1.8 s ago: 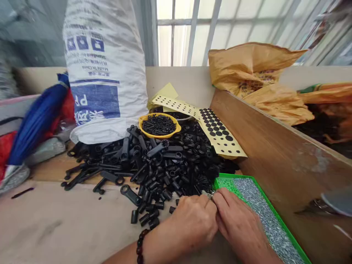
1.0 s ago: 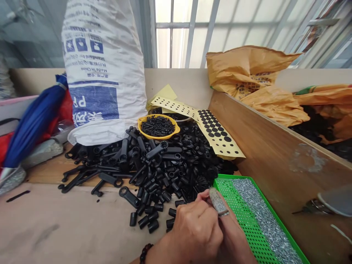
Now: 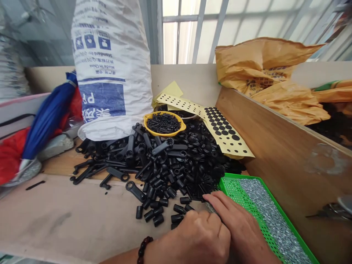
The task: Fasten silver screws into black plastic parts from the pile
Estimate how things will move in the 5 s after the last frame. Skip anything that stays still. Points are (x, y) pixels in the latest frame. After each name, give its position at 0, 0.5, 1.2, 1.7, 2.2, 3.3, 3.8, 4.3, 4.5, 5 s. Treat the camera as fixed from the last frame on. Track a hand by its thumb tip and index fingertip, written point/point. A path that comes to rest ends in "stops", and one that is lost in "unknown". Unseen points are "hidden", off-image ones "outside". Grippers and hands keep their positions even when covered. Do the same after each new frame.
black plastic cylinder part: hidden hidden hidden hidden (178, 191) (196, 199) (198, 201) (199, 204) (200, 206) (201, 203)
left hand: (219, 231)/(218, 237) (214, 222)/(216, 227) (173, 199)/(178, 200) (169, 197)/(174, 200) (176, 195)/(181, 191) (195, 200)/(201, 196) (197, 199)/(204, 198) (200, 203)/(207, 203) (200, 205)/(208, 204) (201, 203)/(208, 202)
right hand: (223, 213)/(204, 199) (206, 207)/(202, 200) (226, 211)/(208, 199) (198, 195)/(190, 194) (205, 193)/(194, 191) (209, 208)/(205, 215) (208, 211)/(203, 217) (211, 214)/(206, 221) (208, 212)/(204, 220) (210, 211)/(209, 221)

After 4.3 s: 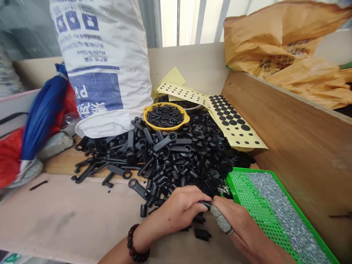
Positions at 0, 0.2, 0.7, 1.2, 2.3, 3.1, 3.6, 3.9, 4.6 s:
left hand: (207, 204)/(214, 203) (207, 206)/(216, 205) (208, 203)/(216, 201) (205, 204)/(212, 205) (204, 201)/(204, 207) (210, 199)/(209, 189) (183, 187)/(188, 186) (184, 189)/(185, 191) (187, 183)/(190, 181)
right hand: (219, 215)/(214, 222) (216, 212)/(211, 221) (218, 211)/(216, 221) (215, 215)/(213, 224) (245, 212)/(224, 198) (217, 193)/(212, 196) (229, 199)/(216, 196) (231, 204)/(216, 200) (226, 197)/(214, 194)

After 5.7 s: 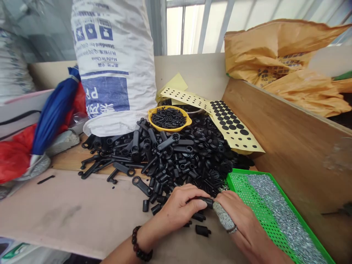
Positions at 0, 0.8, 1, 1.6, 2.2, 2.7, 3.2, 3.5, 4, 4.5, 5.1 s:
black plastic cylinder part: (207, 201) (205, 212) (204, 212) (205, 208) (205, 204) (179, 186) hidden hidden hidden hidden hidden
left hand: (206, 201)/(213, 202) (204, 218)/(210, 212) (204, 214)/(209, 212) (205, 208)/(212, 209) (207, 205)/(210, 205) (179, 188)/(185, 186) (179, 192)/(185, 191) (181, 192)/(187, 192) (195, 190)/(204, 192) (194, 189)/(201, 192) (187, 188)/(192, 194)
right hand: (222, 210)/(218, 221) (212, 215)/(214, 233) (212, 219)/(212, 232) (216, 216)/(214, 226) (211, 208)/(211, 220) (214, 196)/(199, 194) (194, 186)/(187, 187) (210, 186)/(198, 182) (239, 202)/(219, 190) (240, 204)/(220, 190) (236, 202)/(216, 190)

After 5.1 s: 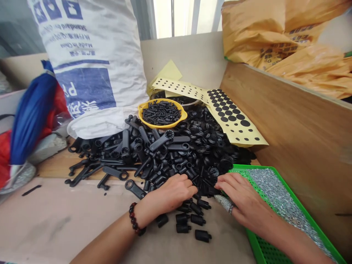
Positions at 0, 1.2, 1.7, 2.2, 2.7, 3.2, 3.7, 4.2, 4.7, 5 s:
black plastic cylinder part: hidden (205, 186) (210, 188) (216, 191) (213, 191) (209, 196) (209, 199) (213, 204) (211, 218) (211, 232)
left hand: (184, 191)/(189, 197) (215, 198)/(211, 186) (217, 191)/(215, 186) (228, 198)/(226, 185) (214, 201)/(217, 194) (211, 204)/(217, 196) (211, 206)/(218, 197) (212, 208)/(219, 198) (216, 224)/(222, 215) (213, 240)/(218, 228)
right hand: (238, 205)/(216, 192) (229, 202)/(211, 194) (227, 193)/(216, 190) (225, 187)/(220, 181) (243, 206)/(212, 189) (233, 203)/(214, 191) (237, 213)/(218, 204) (222, 213)/(224, 226) (231, 231)/(219, 239) (224, 244)/(224, 259)

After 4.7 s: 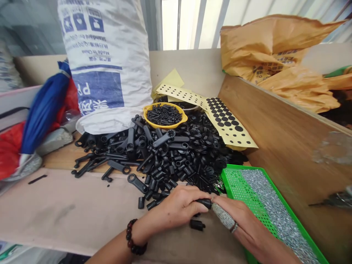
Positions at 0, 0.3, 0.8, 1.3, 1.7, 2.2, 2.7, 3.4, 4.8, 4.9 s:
black plastic cylinder part: (205, 203) (205, 215) (199, 215) (197, 209) (197, 207) (197, 210) hidden hidden hidden hidden
left hand: (209, 208)/(215, 202) (206, 220)/(211, 211) (200, 220)/(205, 212) (200, 213)/(206, 209) (199, 211)/(205, 207) (196, 213)/(202, 211) (183, 190)/(187, 191) (175, 189)/(179, 190) (179, 187)/(183, 189) (186, 188)/(188, 190)
right hand: (220, 211)/(211, 220) (215, 223)/(214, 236) (211, 227)/(209, 236) (212, 221)/(203, 223) (209, 214)/(204, 223) (208, 218)/(199, 222) (223, 205)/(206, 200) (218, 199)/(209, 199) (220, 203)/(213, 201) (224, 204)/(213, 199)

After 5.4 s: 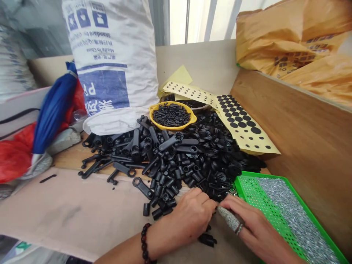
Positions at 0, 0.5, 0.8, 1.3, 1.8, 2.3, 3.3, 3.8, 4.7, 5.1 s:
black plastic cylinder part: hidden hidden hidden (189, 206) (205, 198) (212, 211) (216, 227) (210, 231) hidden hidden
thin black pin with spring: hidden hidden hidden hidden hidden hidden hidden hidden (222, 210) (217, 218)
left hand: (209, 211)/(212, 217) (199, 208)/(201, 203) (168, 230)/(167, 230) (193, 210)/(194, 203) (205, 198)/(204, 193) (221, 217)/(218, 209) (220, 231)/(228, 227) (215, 235)/(221, 232) (218, 215)/(222, 211) (212, 221)/(215, 214)
right hand: (235, 218)/(221, 217) (236, 224)/(219, 220) (234, 223)/(219, 221) (221, 234)/(212, 234) (229, 223)/(220, 217) (228, 222)/(216, 217) (231, 236)/(212, 230) (222, 241)/(216, 248) (250, 234)/(231, 221) (236, 229)/(223, 223)

